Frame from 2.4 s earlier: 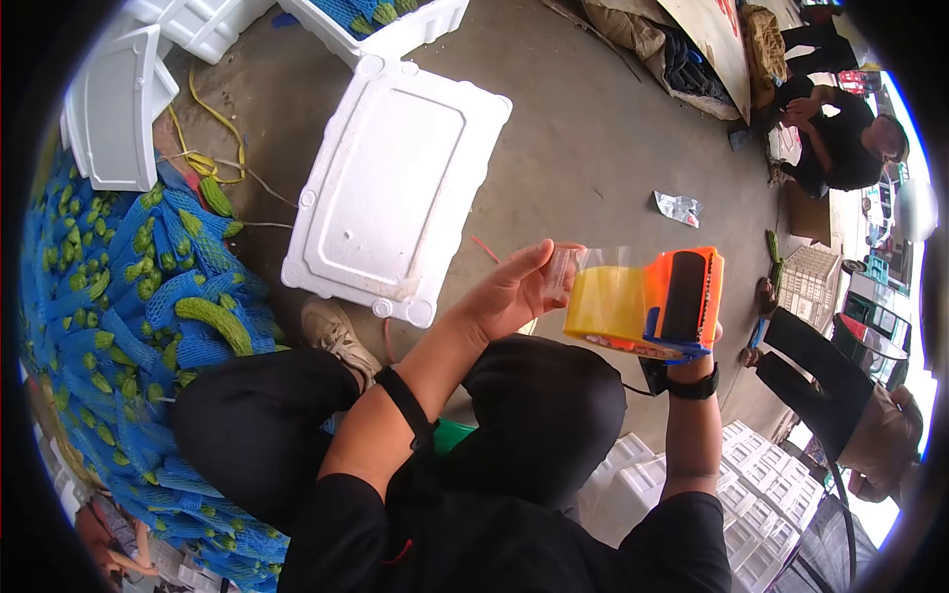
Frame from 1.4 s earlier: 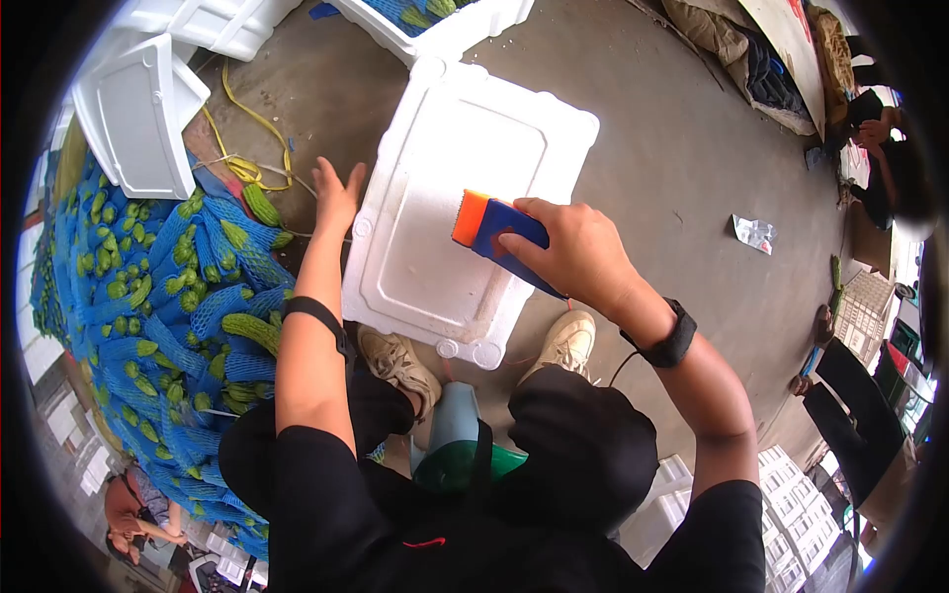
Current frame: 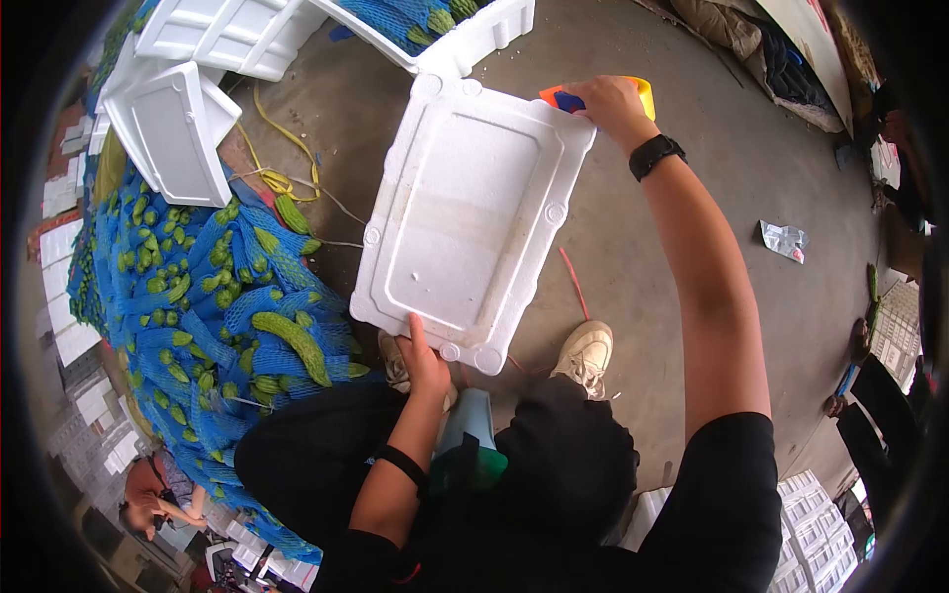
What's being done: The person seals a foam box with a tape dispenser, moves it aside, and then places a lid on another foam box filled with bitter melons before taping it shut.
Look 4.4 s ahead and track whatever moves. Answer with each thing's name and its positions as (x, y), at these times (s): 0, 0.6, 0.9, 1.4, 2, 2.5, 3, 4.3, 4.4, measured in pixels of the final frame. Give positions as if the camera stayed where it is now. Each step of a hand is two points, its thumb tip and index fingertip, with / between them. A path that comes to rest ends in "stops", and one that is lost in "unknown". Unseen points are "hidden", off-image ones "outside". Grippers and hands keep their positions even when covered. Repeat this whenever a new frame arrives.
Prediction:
orange and blue tape dispenser: (590, 99) (704, 347) (605, 361) (444, 293) (562, 271) (680, 298) (415, 384) (318, 447) (286, 434)
white foam box with closed lid: (472, 219) (539, 264) (531, 261) (531, 261) (537, 262) (541, 259) (365, 363) (183, 329) (183, 329)
left hand: (408, 319)/(409, 312) (442, 242)/(415, 218) (510, 301)/(559, 311) (368, 243)/(383, 248) (430, 244)/(402, 221) (435, 242)/(405, 226) (279, 329)/(256, 256) (212, 365)/(230, 370) (192, 357)/(212, 354)
right hand: (581, 107)/(582, 91) (697, 358)/(719, 334) (617, 387)/(625, 326) (455, 304)/(482, 262) (569, 278)/(585, 254) (678, 297)/(676, 278) (371, 387)/(420, 315) (348, 476)/(306, 398) (311, 470)/(284, 385)

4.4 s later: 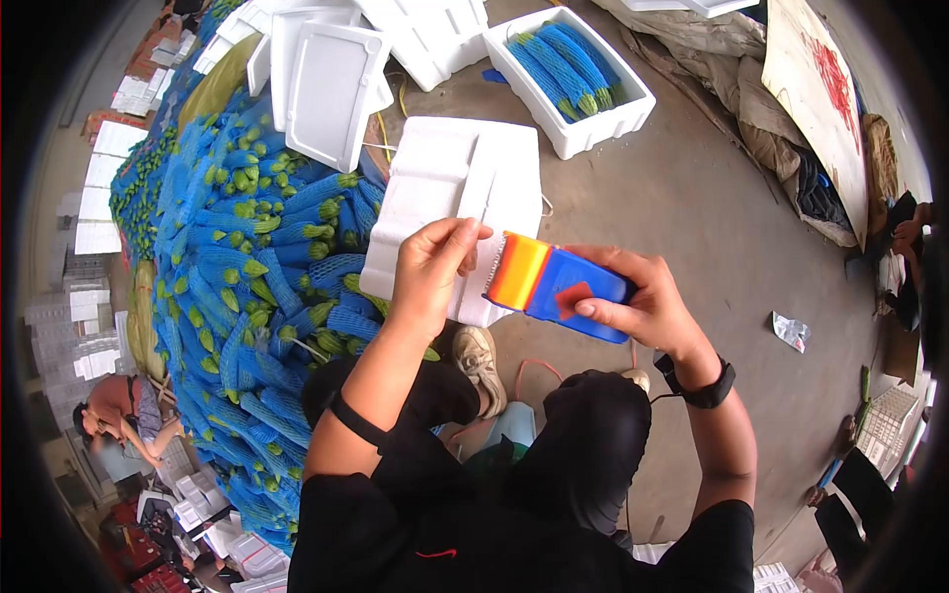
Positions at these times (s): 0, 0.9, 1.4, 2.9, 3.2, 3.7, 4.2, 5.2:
orange and blue tape dispenser: (560, 286) (616, 293) (558, 271) (770, 324) (731, 313) (726, 310) (707, 355) (707, 381)
white foam box with closed lid: (457, 208) (517, 240) (613, 273) (688, 281) (688, 283) (676, 277) (615, 299) (636, 260)
left hand: (469, 225)/(483, 232) (423, 203)/(473, 202) (467, 222)/(472, 210) (681, 299)/(684, 265) (681, 301)/(685, 266) (657, 279)/(651, 234) (548, 242)/(530, 233) (683, 316)/(699, 334)
right hand: (581, 306)/(574, 256) (599, 310)/(590, 251) (551, 269)/(564, 262) (773, 326)/(771, 309) (732, 317)/(734, 309) (706, 301)/(705, 304) (690, 340)/(696, 339) (716, 395)/(722, 361)

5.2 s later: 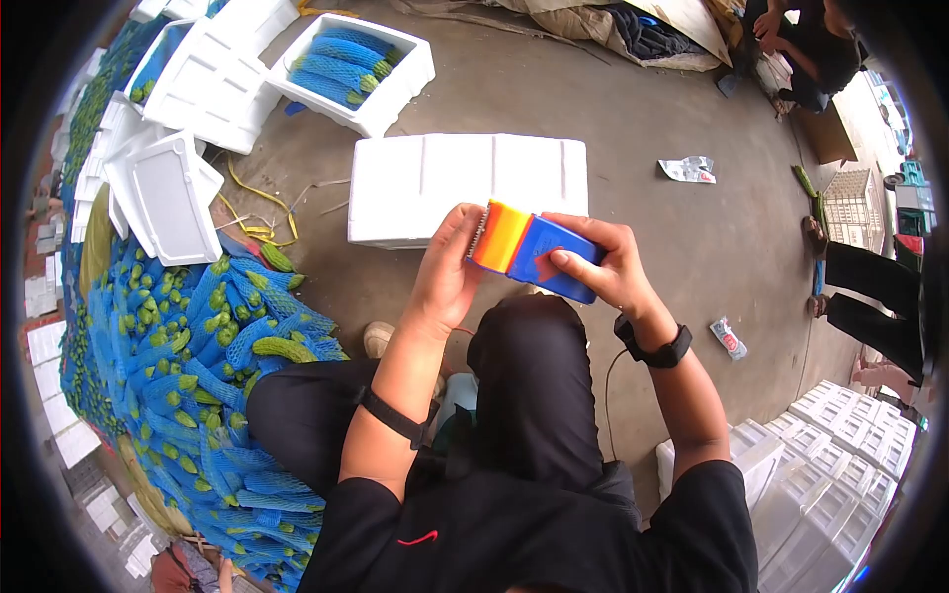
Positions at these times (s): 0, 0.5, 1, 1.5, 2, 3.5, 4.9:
orange and blue tape dispenser: (537, 249) (408, 221) (459, 212) (599, 221) (599, 238) (590, 204) (635, 224)
white foam box with closed lid: (466, 187) (466, 187) (466, 187) (472, 195) (460, 214) (436, 203) (451, 207)
left hand: (451, 202)/(492, 209) (341, 208)/(354, 210) (343, 224)/(344, 227) (409, 212)/(397, 178) (341, 226)/(354, 216) (422, 181)/(408, 144) (522, 148)/(495, 125)
right hand: (552, 257)/(547, 220) (420, 218)/(433, 196) (460, 205)/(476, 204) (605, 221)/(599, 202) (592, 246)/(573, 224) (601, 204)/(582, 172) (648, 230)/(626, 202)

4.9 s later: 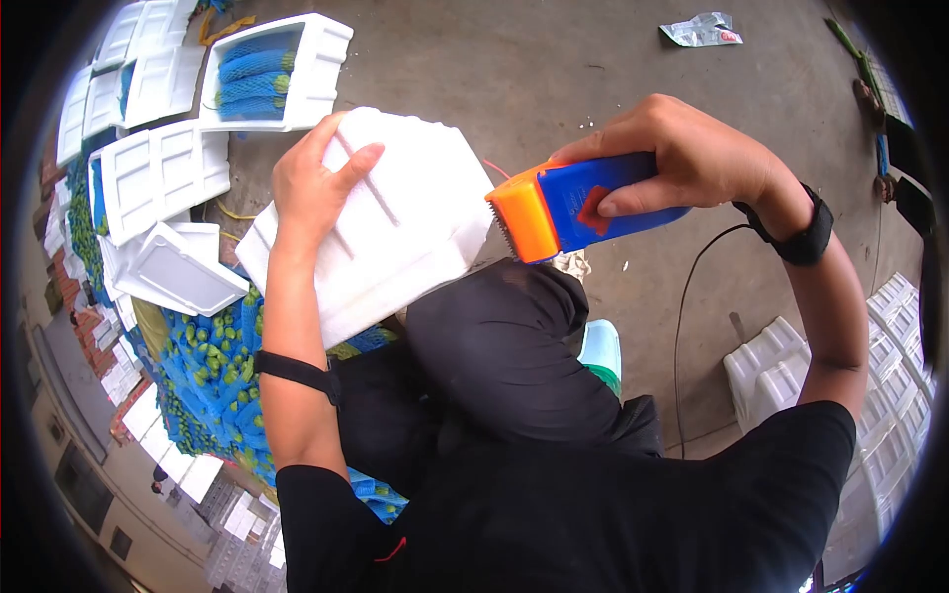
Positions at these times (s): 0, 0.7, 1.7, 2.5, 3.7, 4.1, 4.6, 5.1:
orange and blue tape dispenser: (581, 202) (500, 226) (318, 303) (432, 203) (561, 139) (444, 200) (286, 261) (337, 163)
white foam box with closed lid: (374, 219) (378, 226) (385, 191) (379, 196) (391, 205) stops
left hand: (386, 146)/(356, 120) (326, 291)/(343, 269) (301, 294)/(302, 268) (374, 219)/(351, 191) (543, 225)/(543, 212) (352, 183)/(391, 169) (263, 255)/(276, 249) (290, 243)/(302, 244)
right hand: (601, 214)/(566, 161) (502, 236)/(477, 203) (318, 310)/(330, 278) (445, 217)/(457, 189) (561, 148)/(572, 127) (461, 220)/(445, 152) (285, 270)/(293, 222) (328, 170)/(342, 141)

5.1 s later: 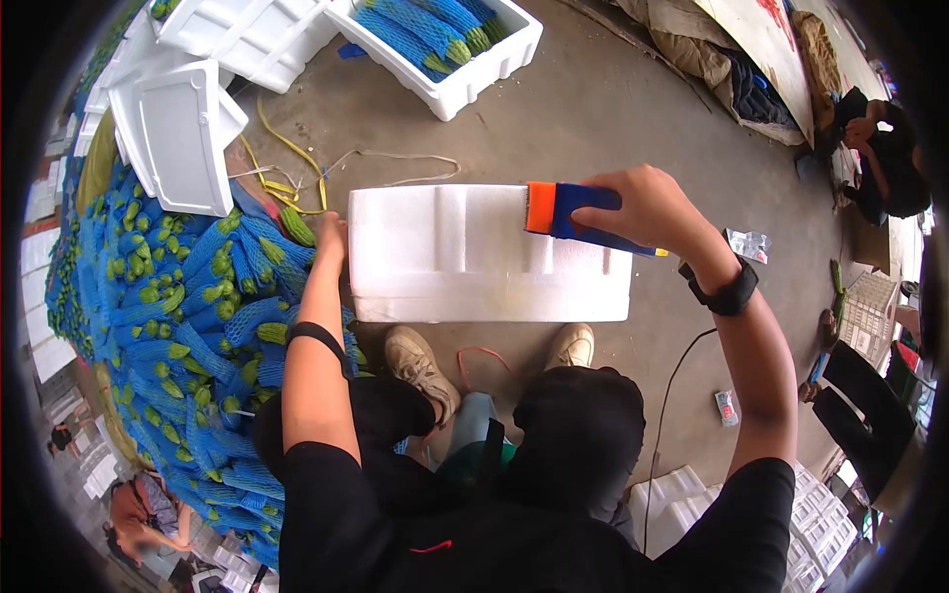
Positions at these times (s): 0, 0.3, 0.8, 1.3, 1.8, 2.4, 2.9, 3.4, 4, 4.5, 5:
orange and blue tape dispenser: (581, 213) (593, 215) (648, 220) (733, 249) (570, 185) (728, 271) (702, 249) (491, 236) (715, 292) (706, 291) (667, 269)
white foam box with closed lid: (486, 254) (495, 256) (496, 254) (531, 282) (576, 299) (672, 282) (524, 267) (538, 292) (569, 278) (655, 287) (634, 286)
left hand: (341, 206)/(344, 214) (419, 205)/(402, 169) (320, 241)/(327, 211) (380, 282)/(408, 259) (485, 260)/(432, 113) (438, 192)/(449, 121) (386, 270)/(425, 247) (350, 251)/(345, 215) (466, 213)/(458, 177) (689, 297)/(698, 253) (680, 291)/(689, 262)
right hand: (583, 218)/(589, 196) (603, 217)/(600, 188) (644, 235)/(630, 201) (728, 263)/(697, 223) (521, 192)/(557, 143) (736, 283)/(724, 247) (705, 257)/(662, 213) (454, 242)/(484, 220) (720, 301)/(725, 287) (718, 305)/(715, 286) (641, 261)/(640, 260)

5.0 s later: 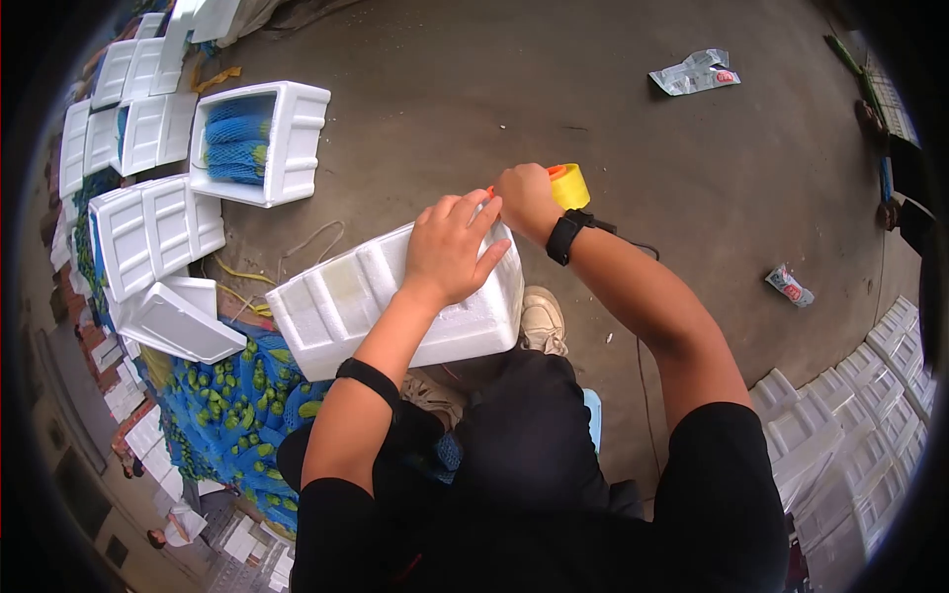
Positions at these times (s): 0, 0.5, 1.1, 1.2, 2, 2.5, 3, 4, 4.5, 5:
orange and blue tape dispenser: (556, 188) (536, 245) (676, 276) (767, 338) (774, 589) outside outside (286, 356) (312, 320) hidden
white foam box with closed lid: (394, 299) (388, 303) (458, 311) (562, 393) (799, 528) (799, 524) hidden hidden hidden hidden
open foam box of bitter melons: (255, 142) (255, 142) (255, 142) (255, 142) (255, 142) (255, 142) (255, 142) (236, 158) (290, 221) (310, 274)
left hand: (507, 243)/(498, 197) (274, 364)/(283, 343) (271, 327)/(268, 292) (292, 350)/(275, 304) (807, 556)/(823, 531) (805, 556)/(817, 507) (493, 426)/(493, 391) (275, 196)/(271, 192) (356, 316)/(349, 295) (204, 318)/(214, 321)
right hand: (511, 204)/(513, 202) (518, 261)/(547, 255) (653, 281)/(679, 283) (744, 352)/(759, 349) (776, 589)/(773, 592) outside outside (213, 272)/(215, 254) (221, 321)/(215, 306) (217, 336)/(211, 324)

